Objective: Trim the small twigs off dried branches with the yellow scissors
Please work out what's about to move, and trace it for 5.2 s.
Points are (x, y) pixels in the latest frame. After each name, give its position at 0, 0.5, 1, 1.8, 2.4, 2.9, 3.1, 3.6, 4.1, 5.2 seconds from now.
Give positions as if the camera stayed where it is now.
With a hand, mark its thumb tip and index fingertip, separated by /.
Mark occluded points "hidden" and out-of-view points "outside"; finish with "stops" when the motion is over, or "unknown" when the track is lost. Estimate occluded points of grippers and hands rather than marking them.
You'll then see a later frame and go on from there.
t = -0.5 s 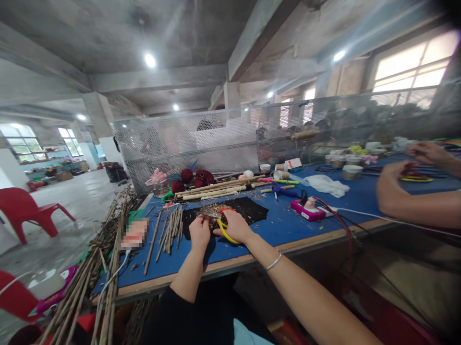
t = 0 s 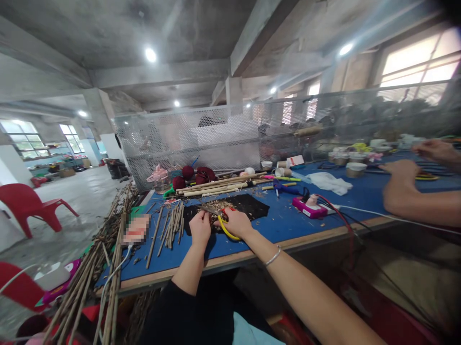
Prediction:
yellow-handled scissors: (222, 222) (223, 221) (222, 222) (221, 222) (222, 222) (232, 218) (245, 214) stops
left hand: (208, 212)/(212, 218) (207, 211)/(210, 214) (206, 213)/(211, 217) (207, 213)/(211, 218) (208, 213)/(212, 219) (207, 212)/(209, 217) (206, 212)/(199, 207) (198, 234)/(195, 233) (182, 238)/(181, 236) (183, 226)/(178, 230)
right hand: (216, 223)/(225, 217) (216, 222)/(227, 215) (215, 228)/(222, 215) (215, 225)/(223, 216) (215, 225)/(226, 220) (226, 220)/(236, 219) (237, 214)/(244, 219) stops

